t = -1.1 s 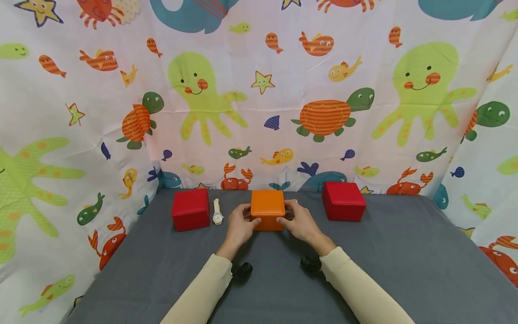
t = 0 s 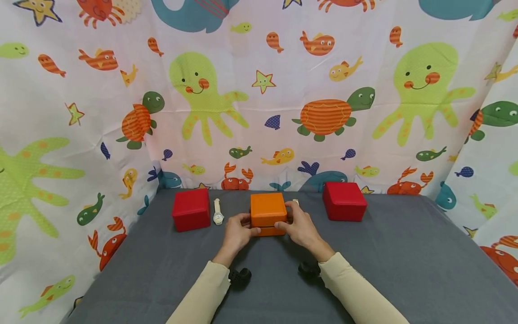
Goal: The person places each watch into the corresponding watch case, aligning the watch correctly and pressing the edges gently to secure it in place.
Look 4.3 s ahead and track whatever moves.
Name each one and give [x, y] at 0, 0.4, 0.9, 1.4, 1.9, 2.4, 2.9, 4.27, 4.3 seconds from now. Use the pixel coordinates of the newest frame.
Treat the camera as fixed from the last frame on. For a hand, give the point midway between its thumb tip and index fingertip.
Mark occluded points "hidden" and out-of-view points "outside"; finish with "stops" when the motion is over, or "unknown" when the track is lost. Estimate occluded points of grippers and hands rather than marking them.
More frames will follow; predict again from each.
right hand: [280, 213] [281, 214] [277, 220] [280, 221] [278, 206] [277, 197] [278, 187] [278, 178] [278, 178]

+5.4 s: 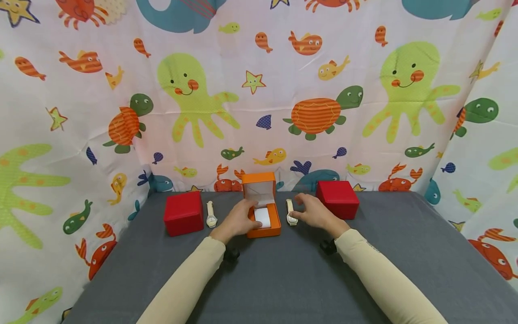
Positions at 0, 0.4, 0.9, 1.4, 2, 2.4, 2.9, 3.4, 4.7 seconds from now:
cream watch with squarish face: [291, 216] [292, 214] [293, 214] [292, 217] [293, 216] [292, 215] [291, 219] [293, 223] [282, 236]
right hand: [293, 206] [293, 208] [291, 210] [290, 210] [292, 211] [289, 210] [287, 207] [287, 206] [281, 215]

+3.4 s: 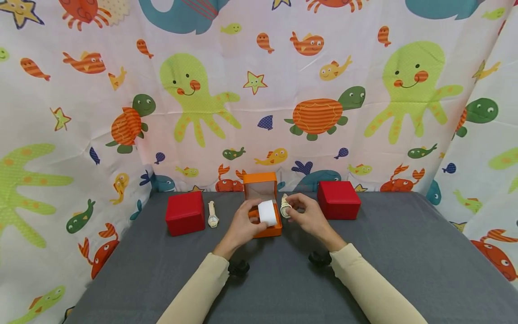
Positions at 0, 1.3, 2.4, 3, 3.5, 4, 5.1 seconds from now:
cream watch with squarish face: [287, 210] [278, 219] [276, 213] [279, 210] [279, 208] [275, 210] [276, 225]
right hand: [288, 205] [281, 214] [276, 214] [279, 211] [280, 211] [277, 213] [279, 220]

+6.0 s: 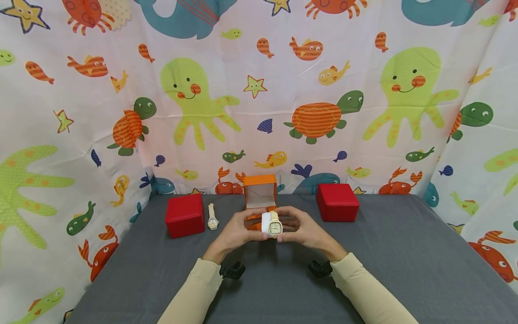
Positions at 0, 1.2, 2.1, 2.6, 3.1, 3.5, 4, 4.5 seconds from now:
cream watch with squarish face: [275, 227] [272, 224] [273, 222] [274, 222] [274, 222] [275, 222] [272, 220] [265, 216]

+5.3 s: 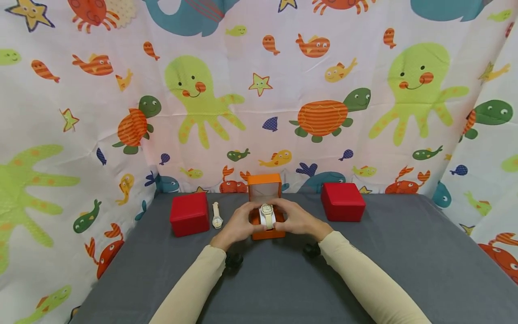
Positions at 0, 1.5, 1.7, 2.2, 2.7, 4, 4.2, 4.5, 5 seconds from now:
left hand: [268, 215] [268, 216] [264, 217] [259, 220] stops
right hand: [272, 214] [275, 209] [280, 198] [274, 180] [272, 178] [279, 214] [278, 218] [277, 220] [277, 222]

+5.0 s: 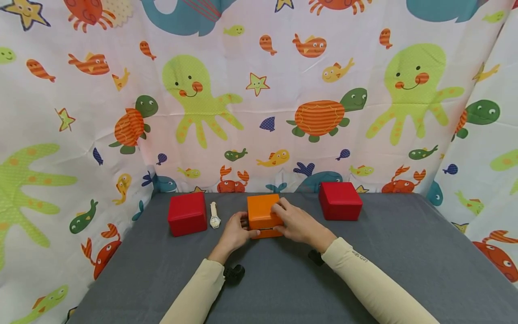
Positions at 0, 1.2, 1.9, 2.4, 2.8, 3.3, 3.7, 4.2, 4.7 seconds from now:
orange watch case: [265, 217] [265, 218] [273, 208] [277, 201] stops
left hand: [256, 221] [255, 218] [263, 207] [267, 201] [267, 200] [266, 209] [260, 216] [232, 217] [210, 219]
right hand: [274, 221] [280, 213] [286, 206] [290, 199] [290, 199] [292, 209] [281, 215] [248, 219] [225, 218]

